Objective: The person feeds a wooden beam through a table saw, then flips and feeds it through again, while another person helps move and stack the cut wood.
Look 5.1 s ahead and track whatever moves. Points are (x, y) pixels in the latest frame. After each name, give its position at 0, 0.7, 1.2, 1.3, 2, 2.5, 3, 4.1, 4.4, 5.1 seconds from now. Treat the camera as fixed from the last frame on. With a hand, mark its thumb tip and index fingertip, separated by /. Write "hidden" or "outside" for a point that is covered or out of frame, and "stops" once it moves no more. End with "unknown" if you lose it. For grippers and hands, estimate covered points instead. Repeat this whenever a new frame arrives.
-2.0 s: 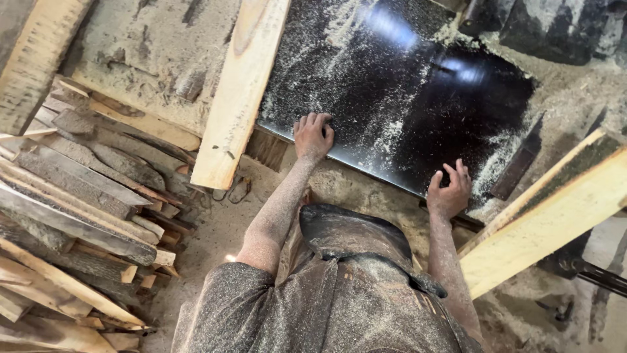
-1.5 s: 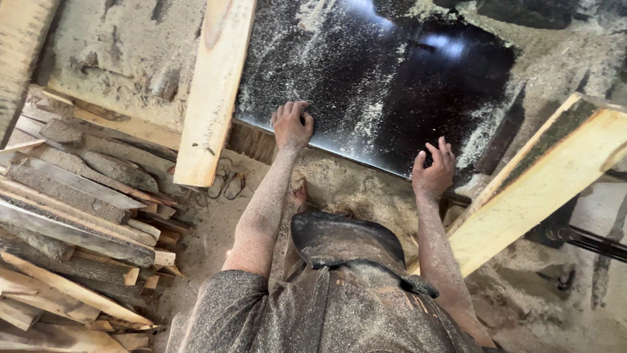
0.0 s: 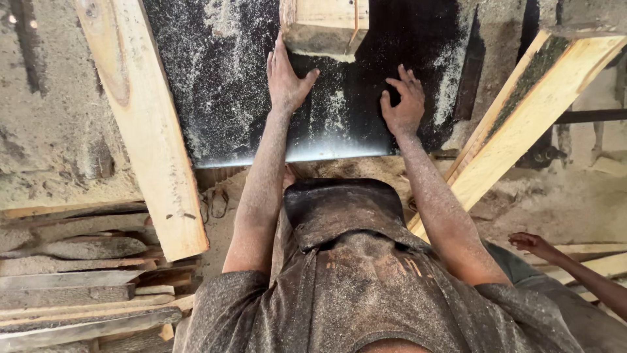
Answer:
thick wooden beam with bark edge: (323, 24) (328, 52) (322, 67) (321, 69) (319, 107) (323, 137) (325, 159) (319, 216) (318, 239) (320, 290)
left hand: (317, 71)/(276, 33) (303, 10)/(282, 3) (296, 39)/(277, 26) (296, 44)/(278, 29) (299, 101)/(280, 80) (303, 142)/(287, 117) (304, 171)/(284, 143) (295, 236)/(282, 203) (293, 254)/(281, 217) (294, 299)/(278, 258)
right hand: (385, 92)/(388, 82) (370, 24)/(360, 19) (365, 53)/(357, 33) (363, 57)/(356, 35) (358, 113)/(358, 85) (355, 149)/(357, 118) (369, 172)/(339, 157) (336, 232)/(328, 223) (333, 246)/(325, 237) (331, 297)/(324, 283)

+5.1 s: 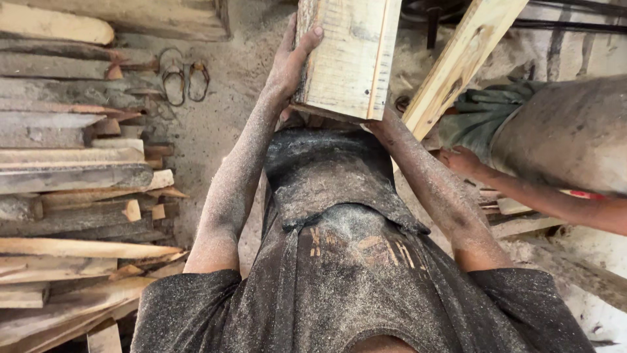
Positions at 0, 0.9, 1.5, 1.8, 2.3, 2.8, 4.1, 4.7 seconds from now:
thick wooden beam with bark edge: (343, 57) (337, 134) (328, 180) (330, 203) (324, 241) (316, 289) (381, 178) (374, 12)
left hand: (318, 36)/(292, 14) (309, 126)/(289, 92) (301, 176)/(282, 139) (303, 205)/(284, 163) (297, 250)/(279, 205) (289, 314)/(274, 277) (348, 226)/(328, 195) (328, 89)/(312, 72)
right hand: (356, 69)/(344, 67) (352, 145)/(342, 137) (345, 190)/(337, 177) (343, 212)/(335, 197) (336, 243)/(327, 225) (331, 293)/(331, 272) (398, 222)/(403, 190) (362, 106)/(390, 55)

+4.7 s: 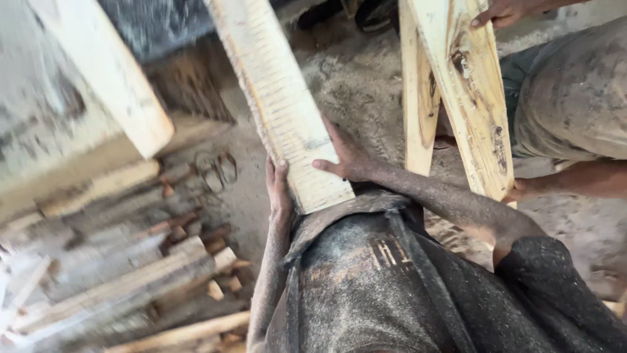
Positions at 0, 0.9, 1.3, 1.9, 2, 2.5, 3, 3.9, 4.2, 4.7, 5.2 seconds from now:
thick wooden beam with bark edge: (279, 103) outside outside stops
left hand: (285, 163)/(274, 149) outside (269, 1)/outside outside outside outside outside outside/(211, 7) outside/(212, 5) (229, 9)/outside (283, 153)/(271, 161)
right hand: (314, 166)/(321, 114) outside (341, 78)/(349, 83) (364, 123)/(367, 125) (380, 123)/(384, 124) (394, 109)/(398, 107) (384, 120)/(387, 120) (361, 99)/(366, 99) (360, 100)/(365, 100) (375, 78)/(375, 75) (381, 95)/(377, 97)

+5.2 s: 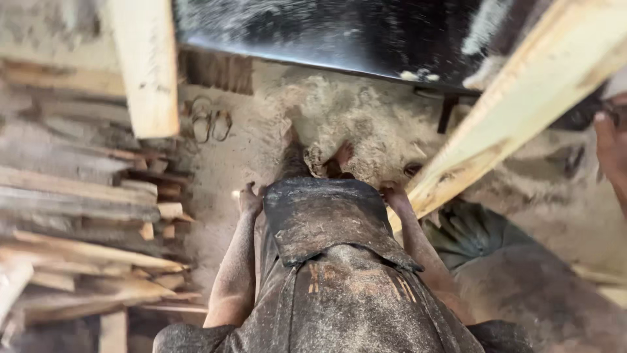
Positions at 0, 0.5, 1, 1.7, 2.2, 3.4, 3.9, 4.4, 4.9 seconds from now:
thick wooden beam with bark edge: (318, 3) (318, 3) (318, 3) (318, 3) (318, 3) (318, 3) outside (320, 14) (317, 41)
left hand: (267, 182)/(253, 178) (253, 199)/(247, 195) (236, 224)/(233, 221) (249, 240)/(250, 239) (266, 238)/(269, 238) (242, 49)/(251, 43) outside (290, 7)/outside (283, 40)/(288, 25)
right hand: (380, 184)/(377, 181) (352, 163)/(352, 158) (308, 189)/(307, 181) (283, 176)/(286, 170) (302, 170)/(307, 163) (378, 76)/(371, 65) outside (344, 27)/(358, 7) (335, 60)/(349, 35)

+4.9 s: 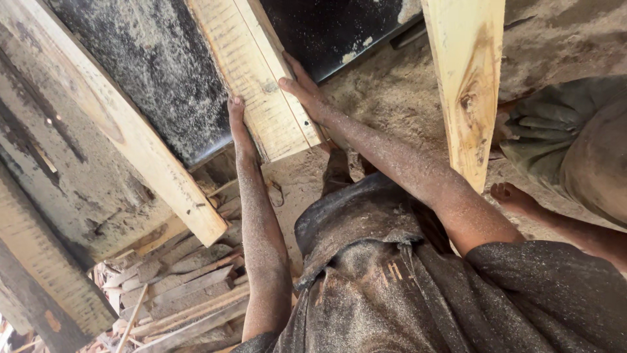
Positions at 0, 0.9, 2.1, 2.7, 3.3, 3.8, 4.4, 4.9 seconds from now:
thick wooden beam with bark edge: (255, 78) (280, 143) (322, 252) (342, 286) (356, 301) (372, 321) outside outside
pale sawn plank with orange grain: hidden hidden hidden hidden hidden (401, 296) (416, 346) outside
left hand: (236, 97)/(239, 84) (266, 136)/(256, 119) (298, 236)/(287, 201) (319, 273)/(307, 236) (331, 296)/(314, 257) (348, 330)/(329, 288) outside/(343, 321) outside
right hand: (281, 79)/(285, 52) (299, 126)/(288, 118) (343, 232)/(320, 205) (363, 269)/(340, 241) (379, 287)/(359, 262) (404, 302)/(385, 277) outside/(394, 323) outside

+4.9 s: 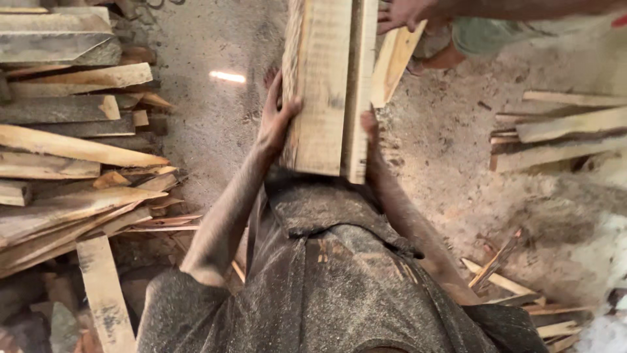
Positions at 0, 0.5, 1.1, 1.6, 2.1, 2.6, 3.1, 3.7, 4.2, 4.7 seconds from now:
thick wooden beam with bark edge: (318, 86) (344, 104) outside outside outside outside hidden hidden hidden hidden
pale sawn plank with orange grain: (361, 90) (478, 99) outside stops
left hand: (302, 104)/(279, 72) (328, 152)/(305, 121) (328, 23)/(302, 3) outside outside outside outside outside outside outside
right hand: (366, 109)/(351, 94) (499, 158)/(505, 150) (354, 38)/outside outside outside outside outside outside outside outside

